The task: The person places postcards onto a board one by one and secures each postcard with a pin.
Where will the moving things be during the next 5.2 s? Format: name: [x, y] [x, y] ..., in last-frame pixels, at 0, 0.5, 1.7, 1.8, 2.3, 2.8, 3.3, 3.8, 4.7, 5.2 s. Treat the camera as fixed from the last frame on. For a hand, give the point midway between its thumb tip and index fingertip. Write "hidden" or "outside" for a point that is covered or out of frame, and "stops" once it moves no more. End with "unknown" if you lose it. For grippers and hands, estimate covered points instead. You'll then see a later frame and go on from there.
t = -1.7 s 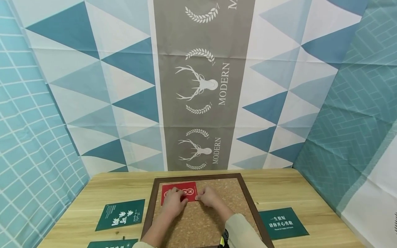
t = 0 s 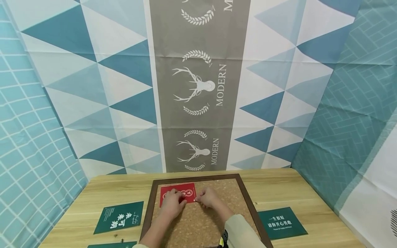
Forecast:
left hand: [181, 202] [182, 202] [179, 198] [177, 197] [167, 195] [155, 197] [150, 201] [149, 203] [146, 206] [147, 206]
right hand: [194, 202] [193, 203] [193, 200] [194, 199] [202, 194] [216, 188] [237, 187] [256, 192] [277, 202] [286, 209]

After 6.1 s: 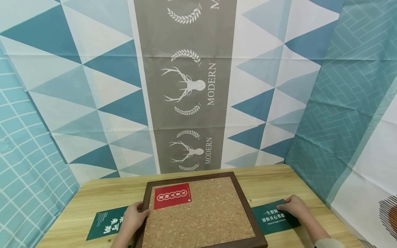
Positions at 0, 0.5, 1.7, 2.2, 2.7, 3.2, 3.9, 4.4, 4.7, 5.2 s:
green postcard with two lines of white text: [275, 216] [275, 213] [266, 198] [259, 194] [250, 190] [243, 188] [235, 187] [231, 187] [228, 187] [223, 186]
right hand: [281, 208] [285, 200] [280, 188] [272, 184] [263, 179] [256, 178] [248, 177] [244, 176] [241, 176] [236, 177]

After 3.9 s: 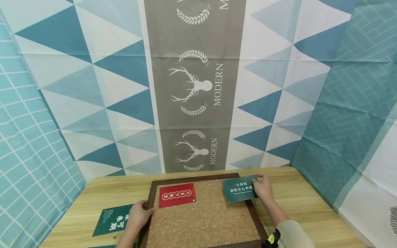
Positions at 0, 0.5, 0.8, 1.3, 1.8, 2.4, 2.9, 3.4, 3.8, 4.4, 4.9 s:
green postcard with two lines of white text: [241, 188] [236, 188] [234, 188] [229, 187] [224, 188] [221, 189] stops
right hand: [253, 179] [249, 178] [246, 178] [241, 178] [236, 179] [233, 179] [228, 183] [227, 184] [227, 184] [227, 184] [231, 182]

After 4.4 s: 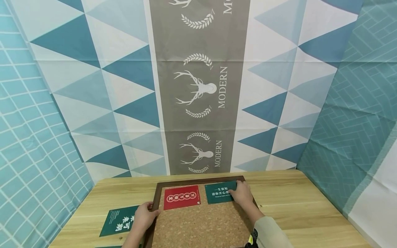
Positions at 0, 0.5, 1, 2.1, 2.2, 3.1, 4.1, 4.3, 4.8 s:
right hand: [231, 187] [236, 185] [247, 188] [260, 203] [261, 205] [261, 208] [261, 209] [261, 209] [260, 205]

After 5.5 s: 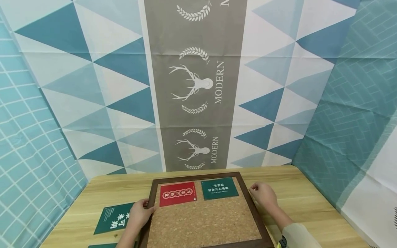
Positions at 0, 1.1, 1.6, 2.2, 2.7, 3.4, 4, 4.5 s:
small metal pin: [249, 190] [241, 187] [241, 186] [240, 187] [239, 188] [238, 188] [238, 190] [237, 193]
left hand: [146, 206] [147, 206] [152, 196] [174, 190] [188, 190] [202, 193] [209, 195] [210, 196]
right hand: [249, 192] [240, 190] [239, 190] [238, 190] [237, 190] [236, 191] [235, 193] [235, 195]

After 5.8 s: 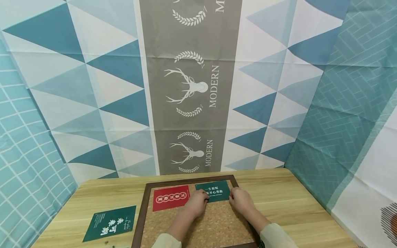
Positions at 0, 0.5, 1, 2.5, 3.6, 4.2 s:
right hand: [228, 201] [229, 202] [228, 200] [227, 200] [226, 200] [233, 192]

